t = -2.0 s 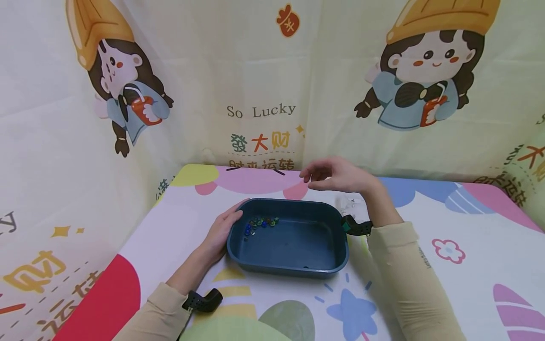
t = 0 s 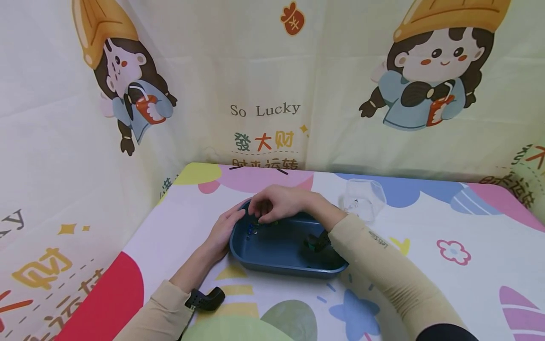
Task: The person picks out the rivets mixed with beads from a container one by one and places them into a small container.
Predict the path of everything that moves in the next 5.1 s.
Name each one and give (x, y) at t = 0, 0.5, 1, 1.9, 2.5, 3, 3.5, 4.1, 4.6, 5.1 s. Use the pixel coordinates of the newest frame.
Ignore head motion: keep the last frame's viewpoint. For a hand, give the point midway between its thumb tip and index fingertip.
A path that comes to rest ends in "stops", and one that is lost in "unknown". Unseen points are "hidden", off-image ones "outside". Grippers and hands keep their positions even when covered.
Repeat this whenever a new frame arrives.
small silver rivet: (255, 231) (255, 231) (255, 231) (261, 238) (262, 239) (258, 235) (257, 226) (273, 205) (303, 198) (337, 194)
right hand: (254, 220) (255, 227) (259, 231) (259, 241) (261, 243) (256, 237) (256, 229) (272, 206) (302, 199) (338, 195)

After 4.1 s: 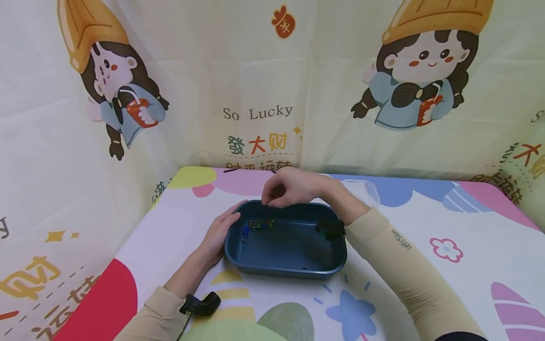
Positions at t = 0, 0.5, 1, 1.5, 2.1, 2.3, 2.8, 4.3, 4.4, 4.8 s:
small silver rivet: (267, 206) (297, 197) (331, 193) (344, 187) (354, 187) (356, 187) hidden hidden hidden hidden
right hand: (267, 207) (297, 199) (333, 195) (346, 187) (355, 188) (357, 187) (356, 186) (305, 176) (302, 177) (280, 183)

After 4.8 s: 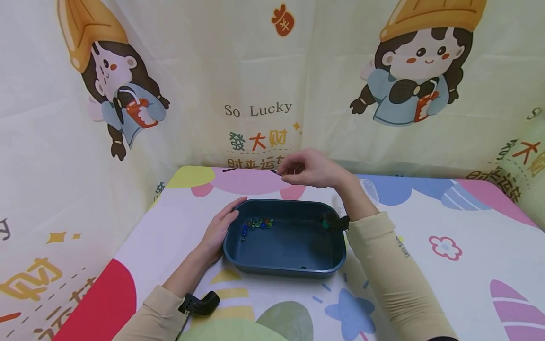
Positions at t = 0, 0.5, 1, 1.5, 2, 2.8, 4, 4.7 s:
small silver rivet: (243, 240) (243, 240) (243, 240) (243, 240) (243, 240) hidden hidden (253, 247)
right hand: (281, 180) (266, 190) (258, 201) (251, 217) (249, 227) (245, 238) (245, 245) (251, 249)

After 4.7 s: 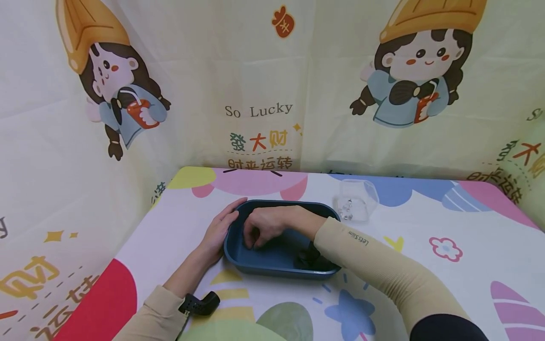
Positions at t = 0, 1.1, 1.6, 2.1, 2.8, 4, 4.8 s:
small silver rivet: (253, 247) (253, 236) (249, 218) (259, 200) (298, 197) (347, 190) hidden
right hand: (251, 250) (251, 237) (249, 218) (260, 202) (298, 200) (348, 191) (359, 188)

